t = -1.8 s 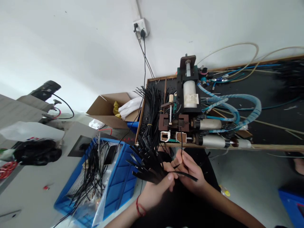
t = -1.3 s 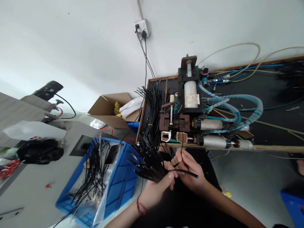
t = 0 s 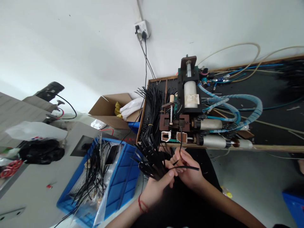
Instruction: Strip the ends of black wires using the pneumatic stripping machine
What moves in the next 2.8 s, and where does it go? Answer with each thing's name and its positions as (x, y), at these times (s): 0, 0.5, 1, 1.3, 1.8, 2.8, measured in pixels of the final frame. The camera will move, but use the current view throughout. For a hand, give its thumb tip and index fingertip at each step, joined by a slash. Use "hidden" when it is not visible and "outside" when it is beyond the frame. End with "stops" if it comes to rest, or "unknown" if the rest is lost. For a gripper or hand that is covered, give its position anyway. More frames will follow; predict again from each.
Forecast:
large bundle of black wires: (153, 165) (153, 167) (153, 167) (153, 166) (147, 165) (150, 165)
single black wire: (181, 149) (181, 150) (181, 150) (177, 150) (169, 150) (170, 150)
left hand: (173, 169)/(175, 175) (172, 172)/(175, 177) (173, 175)/(175, 181) (173, 175)/(172, 182) (167, 168)/(169, 175) (167, 169)/(170, 174)
right hand: (180, 152)/(179, 160) (181, 152)/(179, 160) (180, 154)/(177, 162) (176, 152)/(175, 159) (169, 148)/(167, 155) (170, 149)/(169, 155)

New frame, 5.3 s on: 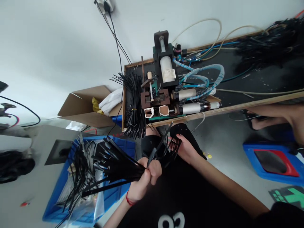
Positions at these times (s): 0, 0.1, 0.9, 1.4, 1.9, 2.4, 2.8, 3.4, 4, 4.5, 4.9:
large bundle of black wires: (123, 167) (116, 167) (108, 166) (110, 167) (116, 168) (126, 159) (129, 151) (138, 144) (141, 143) (147, 139) (144, 138)
small bunch of stripped black wires: (173, 148) (172, 148) (166, 142) (172, 149) (189, 154) (190, 150) (177, 140) (174, 128) (181, 127) (191, 126) (189, 124)
left hand: (145, 171)/(153, 176) (141, 168)/(148, 174) (132, 164)/(141, 170) (134, 169)/(142, 175) (138, 167)/(145, 177) (150, 159)/(155, 168) (152, 157)/(157, 165) (160, 145)/(161, 151) (161, 145)/(164, 149) (167, 143)/(171, 148) (165, 142)/(167, 148)

